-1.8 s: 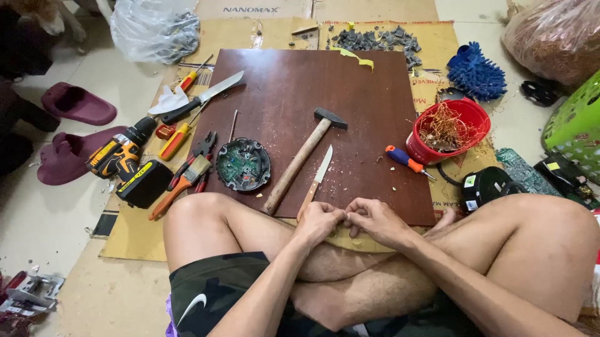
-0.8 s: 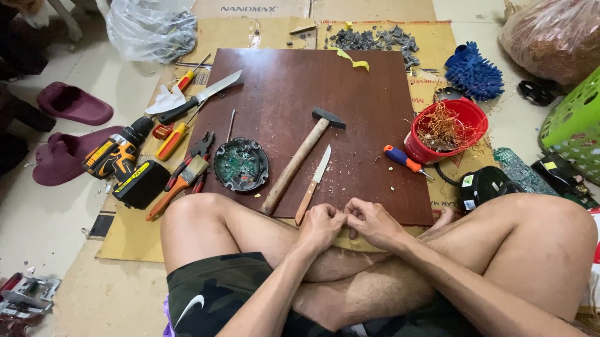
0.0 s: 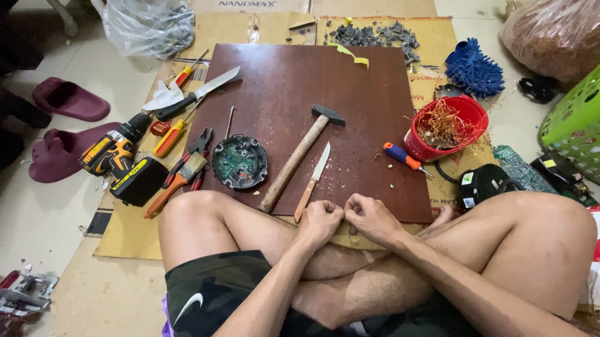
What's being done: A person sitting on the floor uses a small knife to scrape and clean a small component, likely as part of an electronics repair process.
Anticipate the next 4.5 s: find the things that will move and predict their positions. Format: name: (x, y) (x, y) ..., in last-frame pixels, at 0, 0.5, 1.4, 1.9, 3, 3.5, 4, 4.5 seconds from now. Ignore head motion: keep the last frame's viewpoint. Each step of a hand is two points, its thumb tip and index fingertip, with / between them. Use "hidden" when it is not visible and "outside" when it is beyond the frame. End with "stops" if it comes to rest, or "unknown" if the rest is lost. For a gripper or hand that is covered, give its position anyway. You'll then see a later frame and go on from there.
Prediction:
small coil component with copper wire: (343, 214) (343, 215) (343, 215) (342, 216) (331, 213) stops
left hand: (339, 213)/(342, 218) (340, 214)/(341, 218) (339, 213)/(341, 216) (341, 217)/(341, 221) (329, 204)/(334, 213) (327, 200)/(334, 212) (331, 202)/(335, 213) (334, 203)/(339, 216)
right hand: (345, 215)/(347, 219) (346, 215)/(347, 218) (344, 218)/(347, 218) (346, 222)/(347, 221) (362, 197)/(363, 200) (361, 201)/(360, 196) stops

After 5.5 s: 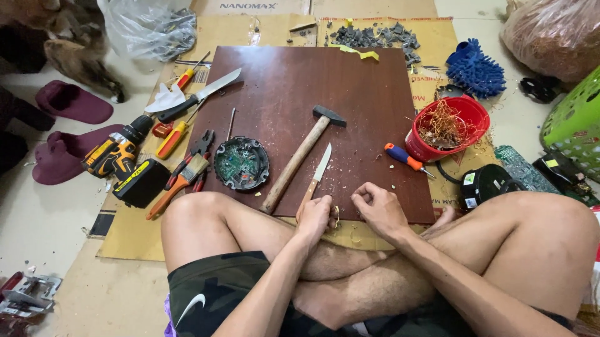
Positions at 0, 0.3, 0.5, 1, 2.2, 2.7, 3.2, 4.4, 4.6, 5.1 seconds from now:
curled yellow tape scrap: hidden hidden hidden hidden hidden hidden (351, 204) (385, 191) (391, 188) (391, 188)
left hand: (334, 204)/(338, 214) (333, 203)/(337, 214) (335, 204)/(339, 215) (339, 208)/(340, 215) (343, 209)/(342, 208) (340, 214)/(340, 209) (335, 211)/(334, 205) (330, 201)/(329, 197) stops
right hand: (356, 201)/(355, 199) (357, 200)/(356, 199) (357, 200)/(355, 200) (345, 213)/(341, 209) (347, 219)/(345, 216) (353, 215)/(349, 211) (362, 207)/(357, 205) (365, 196)/(360, 185) (354, 204)/(346, 186) (355, 202)/(350, 202)

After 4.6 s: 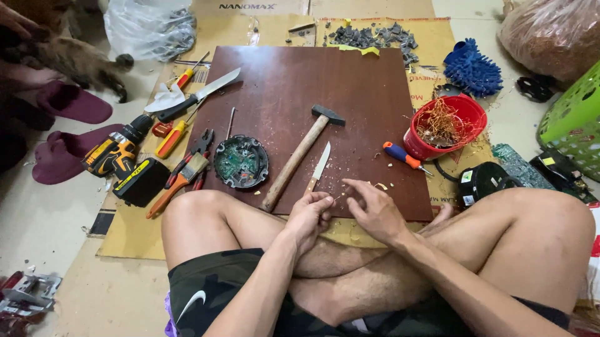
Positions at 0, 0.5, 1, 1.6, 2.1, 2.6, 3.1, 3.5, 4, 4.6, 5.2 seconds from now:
small coil component with copper wire: (331, 203) (329, 203) (332, 207) (331, 207) (328, 209) (330, 209) (328, 204) (342, 204) (347, 210) (345, 205) (348, 206)
left hand: (331, 198)/(329, 195) (329, 199)/(324, 194) (333, 201)/(329, 198) (330, 198)/(329, 201) (329, 198)/(329, 201) (327, 209)/(324, 200) (330, 195)/(330, 197) (343, 208)/(342, 202) (348, 214)/(346, 208) (349, 211)/(343, 206) (351, 209)/(343, 207)
right hand: (352, 203)/(344, 185) (353, 200)/(349, 201) (347, 209)/(339, 194) (351, 202)/(347, 197) (357, 200)/(348, 197) (354, 198)/(349, 193) (436, 140)/(441, 132) (346, 212)/(340, 198) (353, 219)/(348, 207) (353, 216)/(347, 203) (358, 215)/(351, 201)

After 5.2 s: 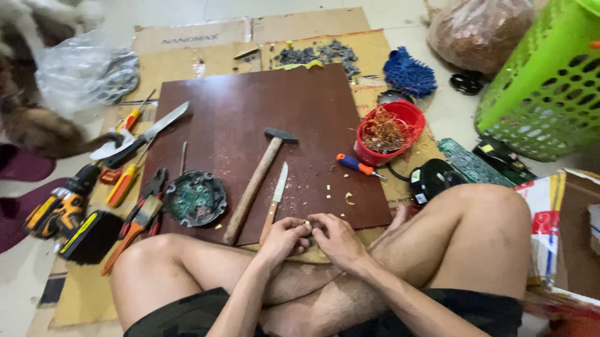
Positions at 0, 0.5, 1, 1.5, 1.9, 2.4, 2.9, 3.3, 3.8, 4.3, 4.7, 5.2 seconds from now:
small coil component with copper wire: (307, 225) (313, 225) (332, 216) (330, 222) (332, 221) (332, 228) (329, 222) (328, 224) (325, 223) (326, 229) (325, 234) (327, 234)
left hand: (310, 228)/(304, 226) (312, 219)/(311, 223) (326, 215)/(330, 220) (325, 215)/(324, 218) (330, 219)/(327, 219) (330, 224)/(330, 223) (323, 218)/(328, 223) (324, 214)/(329, 224) (322, 219)/(319, 225) (319, 227)/(326, 230) stops
right hand: (317, 233)/(309, 220) (321, 232)/(314, 219) (339, 217)/(332, 210) (339, 224)/(336, 220) (337, 221)/(337, 221) (336, 219)/(335, 224) (335, 216)/(334, 221) (328, 221)/(329, 226) (325, 215)/(325, 223) (330, 223)/(326, 236) stops

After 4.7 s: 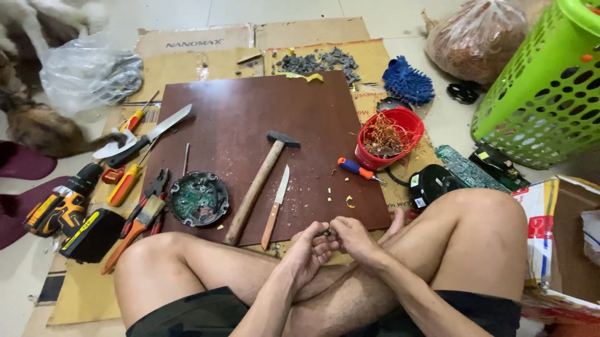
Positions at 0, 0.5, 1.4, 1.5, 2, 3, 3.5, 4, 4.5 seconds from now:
small coil component with copper wire: (327, 232) (329, 232) (325, 227) (321, 230) (310, 227) (321, 226) (324, 232) (329, 232) (319, 233)
left hand: (322, 226)/(330, 232) (322, 225)/(329, 232) (315, 226)/(322, 227) (315, 227)/(321, 226) (306, 220)/(310, 224) (314, 227)/(315, 222) (315, 230)/(323, 226) (324, 236)/(326, 228) (316, 237)/(316, 226)
right hand: (334, 224)/(333, 236) (333, 224)/(332, 233) (330, 214)/(322, 235) (323, 220)/(321, 234) (319, 214)/(318, 224) (319, 226)/(321, 225) (333, 227)/(330, 230) (339, 231)/(342, 236) (352, 205)/(347, 213)

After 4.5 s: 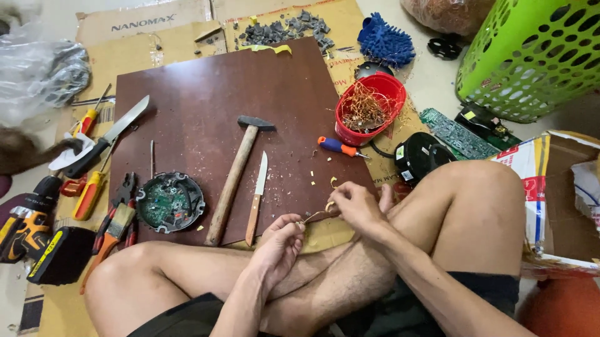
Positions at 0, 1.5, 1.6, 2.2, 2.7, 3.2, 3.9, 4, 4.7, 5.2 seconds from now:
small coil component with copper wire: (302, 224) (306, 223) (306, 222) (304, 224) (303, 223) (305, 221) (303, 216) (299, 213) (299, 216) (283, 230)
short yellow tape strip: (329, 205) (311, 216) (310, 217) (308, 214) (306, 217) (311, 215) (309, 212) (308, 213) (301, 213) (305, 203)
left hand: (299, 229)/(298, 217) (312, 223)/(310, 223) (311, 224)/(308, 223) (305, 220)/(302, 220) (304, 217)/(298, 222) (316, 226)/(308, 219) (303, 216)/(304, 214) (298, 214)/(299, 212) (298, 215)/(301, 213) (283, 209)/(284, 206)
right hand: (334, 191)/(330, 199) (312, 205)/(316, 206) (312, 206)/(315, 205) (314, 208)/(314, 201) (310, 213)/(312, 202) (314, 212)/(319, 204) (313, 214)/(317, 206) (315, 214)/(319, 204) (306, 215)/(305, 212) (313, 204)/(313, 202)

